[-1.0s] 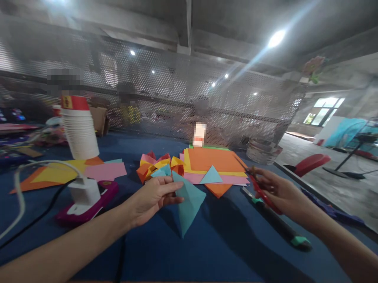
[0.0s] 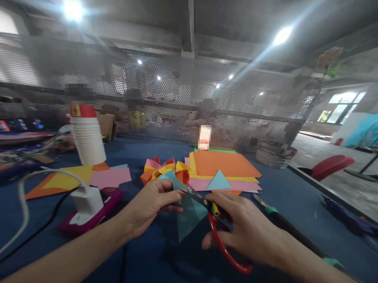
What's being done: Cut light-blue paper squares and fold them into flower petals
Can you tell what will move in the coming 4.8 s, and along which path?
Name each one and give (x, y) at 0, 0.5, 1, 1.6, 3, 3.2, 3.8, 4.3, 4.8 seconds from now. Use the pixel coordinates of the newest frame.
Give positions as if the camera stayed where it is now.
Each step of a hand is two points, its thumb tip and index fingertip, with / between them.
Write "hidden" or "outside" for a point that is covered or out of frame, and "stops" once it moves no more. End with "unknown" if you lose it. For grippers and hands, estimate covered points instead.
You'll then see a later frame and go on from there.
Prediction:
folded light-blue paper: (189, 214) (189, 214) (189, 214) (190, 213) (189, 219) (189, 220) (188, 229) stops
red-handled scissors: (215, 221) (214, 220) (213, 220) (215, 220) (222, 220) (221, 223) (219, 229) stops
left hand: (187, 194)/(187, 194) (188, 194)/(190, 192) (189, 193)/(191, 193) (190, 192)/(190, 194) (186, 188)/(184, 194) (186, 188)/(185, 193) (189, 197)/(187, 205) stops
right hand: (201, 247)/(203, 205) (200, 242)/(203, 207) (201, 236)/(204, 210) (207, 230)/(204, 208) (201, 228)/(210, 231) (205, 239)/(214, 232) (195, 247)/(211, 239) (192, 248)/(212, 237) (195, 246)/(215, 231)

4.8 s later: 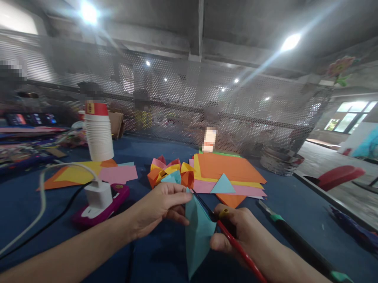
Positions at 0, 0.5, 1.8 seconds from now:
folded light-blue paper: (198, 231) (199, 240) (198, 242)
red-handled scissors: (228, 233) (228, 236) (227, 240)
left hand: (198, 194)/(195, 205) (201, 201)/(200, 212) (203, 203)/(199, 215)
right hand: (204, 247)/(223, 235) (210, 258)/(217, 239) (198, 251)/(222, 240)

